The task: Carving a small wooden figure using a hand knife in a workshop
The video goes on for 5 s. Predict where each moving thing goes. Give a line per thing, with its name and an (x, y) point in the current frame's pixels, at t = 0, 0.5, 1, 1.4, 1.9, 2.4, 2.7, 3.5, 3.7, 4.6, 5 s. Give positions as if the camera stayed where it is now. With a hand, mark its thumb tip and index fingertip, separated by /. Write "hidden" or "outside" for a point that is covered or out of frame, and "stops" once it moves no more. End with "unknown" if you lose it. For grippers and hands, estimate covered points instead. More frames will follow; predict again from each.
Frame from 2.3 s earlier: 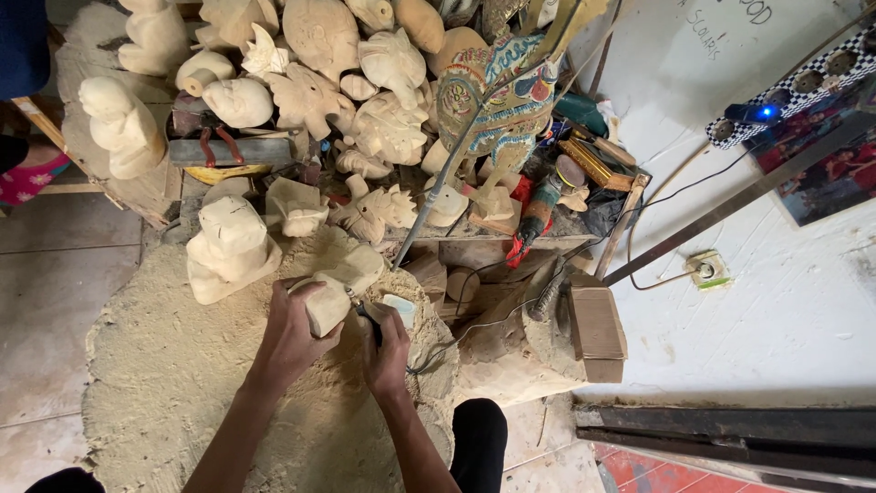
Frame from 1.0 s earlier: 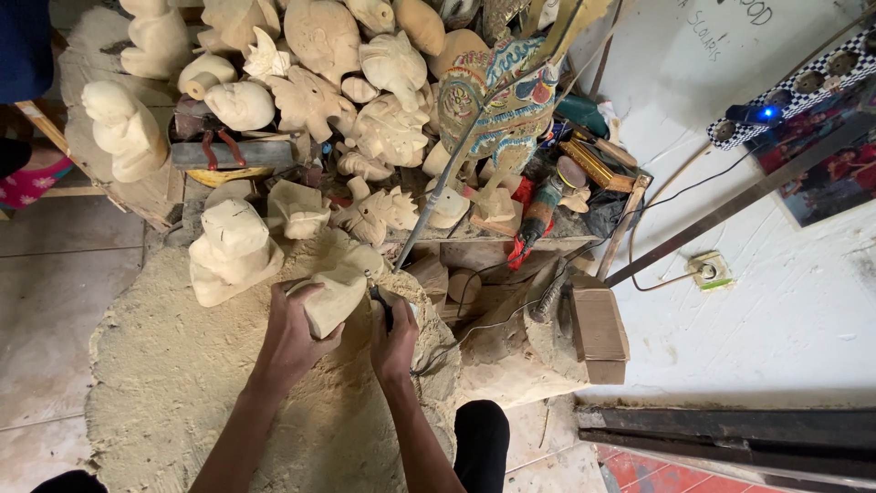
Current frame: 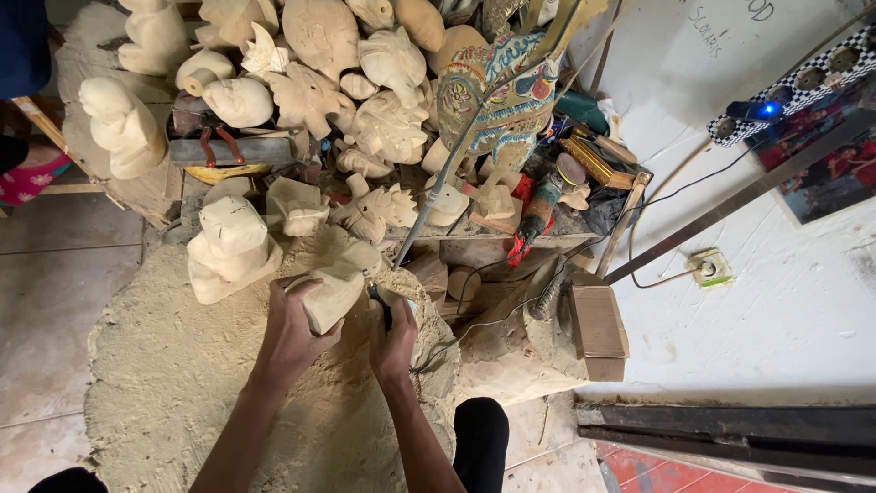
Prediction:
black corded rotary carving tool: (383, 310) (381, 312) (377, 319) (376, 321) (380, 316) (382, 314) (382, 314) (373, 320) (368, 326) (384, 305) (379, 312)
left hand: (338, 326)/(316, 283) (338, 327)/(316, 284) (341, 326)/(318, 283) (341, 326)/(318, 281) (342, 324)/(321, 282) (341, 325)/(318, 284) (342, 326)/(320, 283) (340, 326)/(314, 282) (339, 324)/(311, 280) (344, 310)/(328, 257) (344, 312)/(328, 266)
right hand: (373, 300)/(376, 296) (371, 304)/(373, 298) (367, 308)/(367, 301) (365, 312)/(366, 305) (369, 308)/(372, 300) (371, 303)/(374, 295) (370, 305)/(373, 298) (362, 316)/(364, 308) (356, 321)/(358, 312) (367, 301)/(373, 286) (360, 312)/(367, 301)

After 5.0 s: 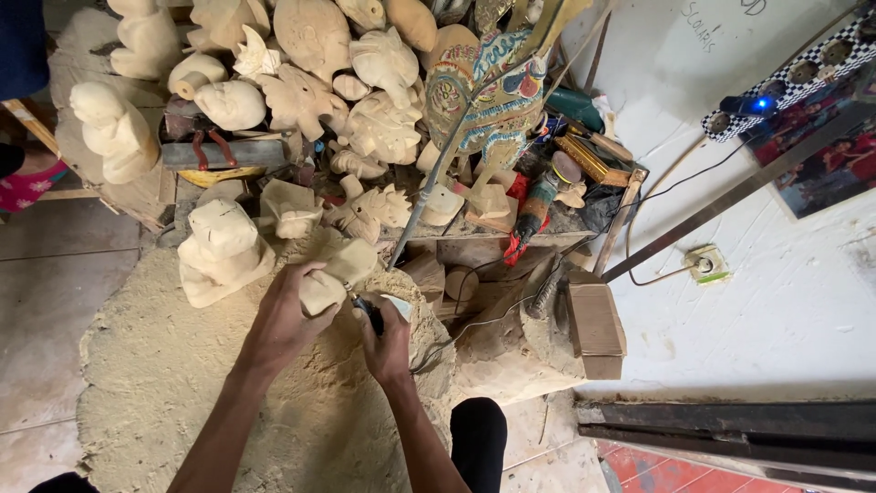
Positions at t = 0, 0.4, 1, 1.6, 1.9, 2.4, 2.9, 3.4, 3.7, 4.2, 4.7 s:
left hand: (336, 314)/(320, 268) (345, 315)/(325, 272) (336, 315)/(317, 277) (335, 314)/(313, 278) (334, 313)/(310, 277) (333, 315)/(310, 281) (332, 309)/(306, 274) (331, 311)/(307, 274) (333, 311)/(307, 276) (334, 319)/(318, 290) (328, 329)/(305, 277)
right hand: (353, 314)/(360, 302) (354, 309)/(358, 305) (354, 309)/(355, 307) (351, 320)/(352, 316) (349, 316)/(351, 309) (360, 304)/(361, 295) (357, 304)/(359, 300) (361, 305)/(364, 296) (363, 302)/(365, 292) (368, 301)/(371, 293) (356, 305)/(361, 302)

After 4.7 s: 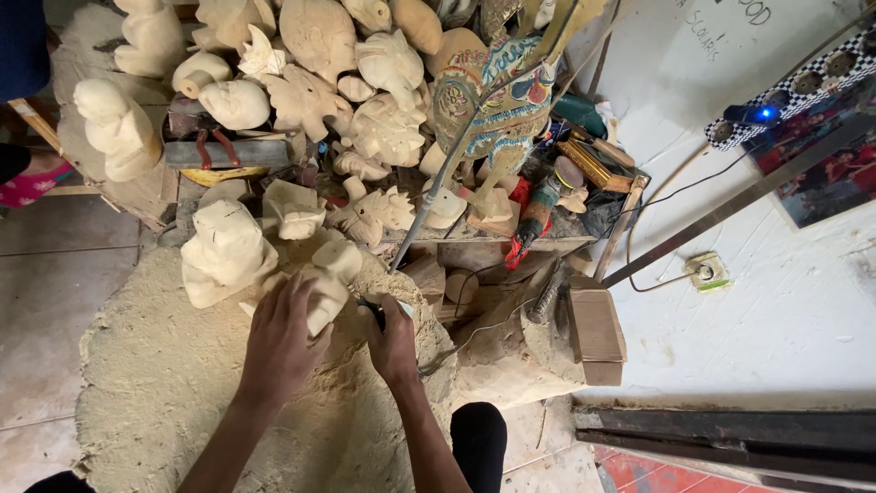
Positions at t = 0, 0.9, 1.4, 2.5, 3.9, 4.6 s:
rough pale wooden figure: (320, 286) (323, 287) (323, 289) (318, 288) (331, 301) (329, 299)
black corded rotary carving tool: (376, 312) (364, 328) (365, 330) (382, 318) stops
left hand: (332, 330)/(309, 278) (338, 331)/(318, 268) (336, 336)/(318, 274) (328, 333)/(305, 273) (355, 310)/(329, 248) (353, 307)/(324, 254)
right hand: (360, 307)/(365, 304) (348, 316)/(355, 326) (348, 321)/(352, 323) (370, 310)/(372, 304) (367, 319)/(369, 304) (366, 307)/(371, 304)

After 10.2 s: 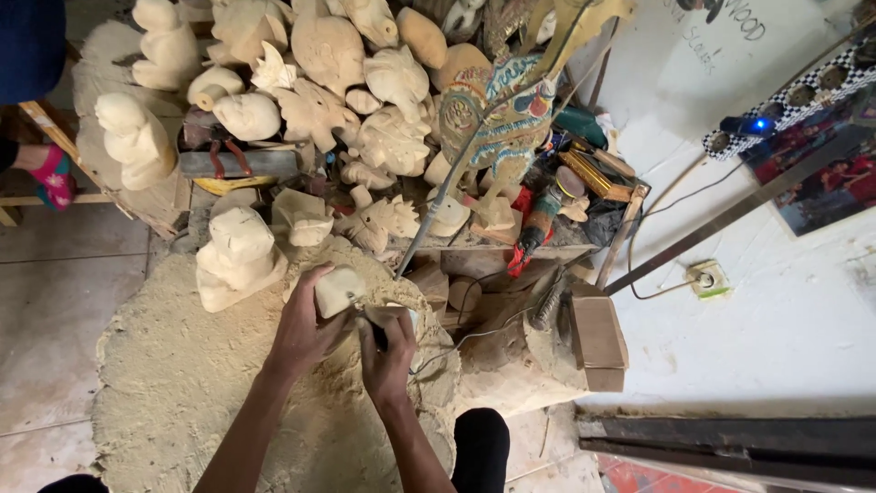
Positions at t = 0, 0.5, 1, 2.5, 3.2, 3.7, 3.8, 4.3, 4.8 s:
rough pale wooden figure: (335, 304) (336, 304) (336, 306) (338, 333) (345, 336) stops
black corded rotary carving tool: (376, 329) (377, 325) (389, 304) (397, 317) (399, 320) (398, 320) (398, 322) (392, 322) (390, 331)
left hand: (361, 317)/(331, 265) (366, 313)/(340, 264) (359, 310)/(333, 266) (366, 318)/(363, 262) (371, 319)/(363, 267) (374, 313)/(366, 261) (375, 315)/(369, 263) (370, 317)/(367, 263) (374, 316)/(367, 272)
right hand: (359, 319)/(366, 308) (360, 316)/(361, 309) (371, 300)/(368, 286) (387, 311)/(388, 305) (386, 306)/(392, 303) (381, 306)/(389, 301) (380, 307)/(385, 300) (371, 307)/(376, 301) (370, 315)/(374, 306)

